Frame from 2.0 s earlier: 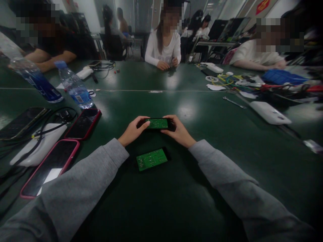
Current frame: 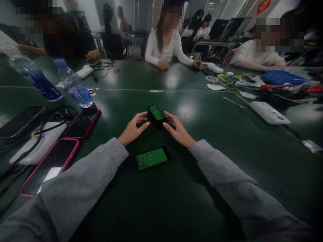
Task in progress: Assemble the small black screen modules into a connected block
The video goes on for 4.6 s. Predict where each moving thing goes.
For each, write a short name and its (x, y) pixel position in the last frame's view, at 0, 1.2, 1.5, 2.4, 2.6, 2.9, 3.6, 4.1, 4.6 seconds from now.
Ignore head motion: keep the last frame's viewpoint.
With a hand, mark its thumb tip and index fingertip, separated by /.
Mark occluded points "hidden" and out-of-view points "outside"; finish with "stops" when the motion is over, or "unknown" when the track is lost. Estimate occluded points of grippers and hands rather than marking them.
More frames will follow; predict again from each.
green circuit board with small screen: (151, 159) (151, 159) (151, 155) (152, 137) stops
black plastic module case: (167, 153) hidden hidden (152, 143) stops
left hand: (149, 123)/(148, 113) (145, 118)/(145, 113) (145, 118)/(145, 114) (149, 120)/(150, 116) (150, 122)/(151, 118) stops
right hand: (165, 125)/(165, 112) (151, 168)/(148, 139) (150, 165)/(149, 139) (155, 145)/(157, 129) (156, 146)/(157, 129) (156, 146)/(156, 130) (156, 146)/(155, 131) stops

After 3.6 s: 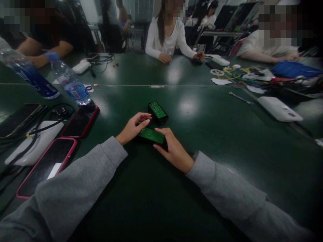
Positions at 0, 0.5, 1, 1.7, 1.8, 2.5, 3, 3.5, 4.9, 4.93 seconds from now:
green circuit board with small screen: (152, 135) (152, 135) (152, 135) (149, 126) (150, 118) (146, 117) (146, 117) (143, 114) (144, 122) (144, 122)
black plastic module case: (158, 119) (158, 119) (158, 119) (158, 119) (158, 119) (158, 119) (154, 116) (152, 119) (151, 109) (151, 109)
black plastic module case: (151, 142) (151, 142) (151, 141) (147, 133) (147, 126) (146, 127) (145, 126) (143, 124) (144, 131) (144, 131)
left hand: (150, 121)/(151, 116) (149, 121)/(152, 117) (149, 120)/(152, 116) (141, 114)/(141, 109) (140, 113)/(137, 107) (144, 118)/(144, 112) (142, 117)/(144, 112) (139, 115)/(140, 110) (139, 115)/(139, 113) (139, 115)/(139, 113)
right hand: (156, 146)/(155, 130) (155, 146)/(154, 129) (156, 145)/(153, 130) (151, 137)/(151, 125) (147, 132)/(152, 119) (143, 134)/(147, 119) (156, 121)/(159, 108) (158, 122)/(162, 116) (139, 138)/(146, 119) (139, 138)/(146, 120)

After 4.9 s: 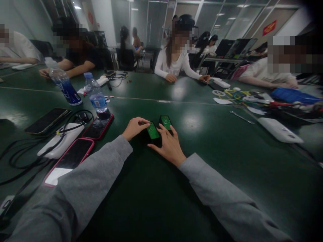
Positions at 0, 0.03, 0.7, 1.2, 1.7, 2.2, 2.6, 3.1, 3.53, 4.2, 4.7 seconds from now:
green circuit board with small screen: (153, 131) (153, 131) (157, 128) (164, 127) (153, 117) (144, 119) (139, 120) (145, 123) (148, 118) (144, 122) (144, 122)
black plastic module case: (162, 122) (162, 122) (162, 122) (162, 122) (162, 122) (162, 122) (162, 122) hidden hidden hidden (165, 129)
black plastic module case: (153, 139) (153, 139) (158, 139) (164, 138) (166, 128) (184, 119) (186, 124) stops
left hand: (149, 125)/(149, 123) (149, 124)/(149, 123) (153, 121)/(155, 119) (157, 119)/(159, 116) (144, 105)/(143, 105) unknown
right hand: (149, 145)/(156, 129) (149, 145)/(156, 129) (156, 139)/(161, 127) (158, 137)/(165, 126) (163, 134)/(171, 124) (180, 126)/(190, 118) (182, 126)/(193, 126) (164, 116)/(152, 121) (150, 120)/(153, 111) (155, 122)/(160, 113) (165, 131)/(171, 121)

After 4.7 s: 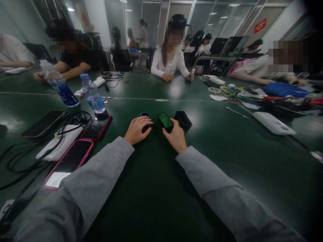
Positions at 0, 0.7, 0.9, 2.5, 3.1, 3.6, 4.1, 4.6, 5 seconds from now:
green circuit board with small screen: (166, 120) hidden hidden (129, 118) (131, 118) (137, 120) (139, 121) (139, 116) (139, 116)
black plastic module case: (164, 126) (153, 128) (153, 130) (165, 122) stops
left hand: (150, 128)/(153, 123) (151, 116)/(157, 121) (146, 114)/(152, 117) (134, 112)/(128, 110) (136, 114)/(134, 112) (141, 118)/(135, 108) (143, 114)/(139, 104) (153, 131)/(156, 123) (153, 130)/(155, 122)
right hand: (163, 128)/(169, 119) (154, 144)/(147, 134) (147, 145)/(157, 123) (164, 128)/(169, 118) (154, 128)/(156, 115) (149, 129)/(145, 119) (154, 117)/(157, 96) (180, 124)/(181, 117) (177, 124)/(179, 114)

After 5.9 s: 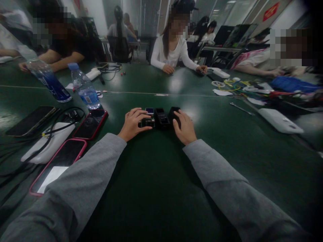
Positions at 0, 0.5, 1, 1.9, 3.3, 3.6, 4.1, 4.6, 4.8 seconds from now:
green circuit board with small screen: (141, 121) (141, 120) (140, 119) (139, 117) stops
left hand: (151, 128)/(150, 117) (149, 127)/(150, 119) (148, 120)/(147, 114) (149, 123)/(145, 108) (136, 109)/(134, 106) (132, 108)/(129, 109) (137, 114)/(128, 120) stops
right hand: (174, 120)/(173, 112) (167, 126)/(167, 116) (172, 121)/(170, 114) (177, 120)/(179, 113) (173, 125)/(174, 114) (184, 120)/(185, 111) (179, 119)/(184, 113) (144, 132)/(144, 120) (147, 136)/(148, 130)

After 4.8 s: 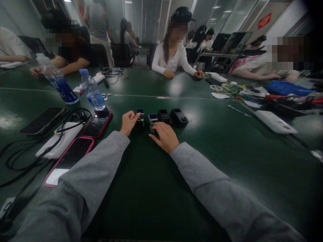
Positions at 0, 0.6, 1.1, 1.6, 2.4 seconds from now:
green circuit board with small screen: (140, 117) (140, 117) (142, 115) (145, 113) (145, 112)
green circuit board with small screen: (153, 123) (156, 129) (160, 135) stops
left hand: (140, 114)/(131, 120) (144, 117)/(135, 122) (144, 116)/(139, 117) (153, 121)/(148, 117) (159, 137)/(159, 121)
right hand: (150, 135)/(151, 129) (161, 140)/(160, 132) (169, 122)/(167, 121) (177, 120)/(174, 117) (174, 126)/(176, 118)

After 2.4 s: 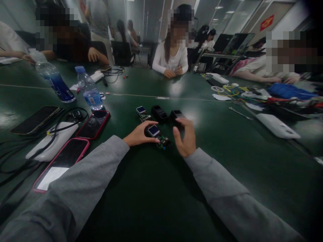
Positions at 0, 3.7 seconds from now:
left hand: (158, 140)/(158, 123) (152, 124)/(138, 128)

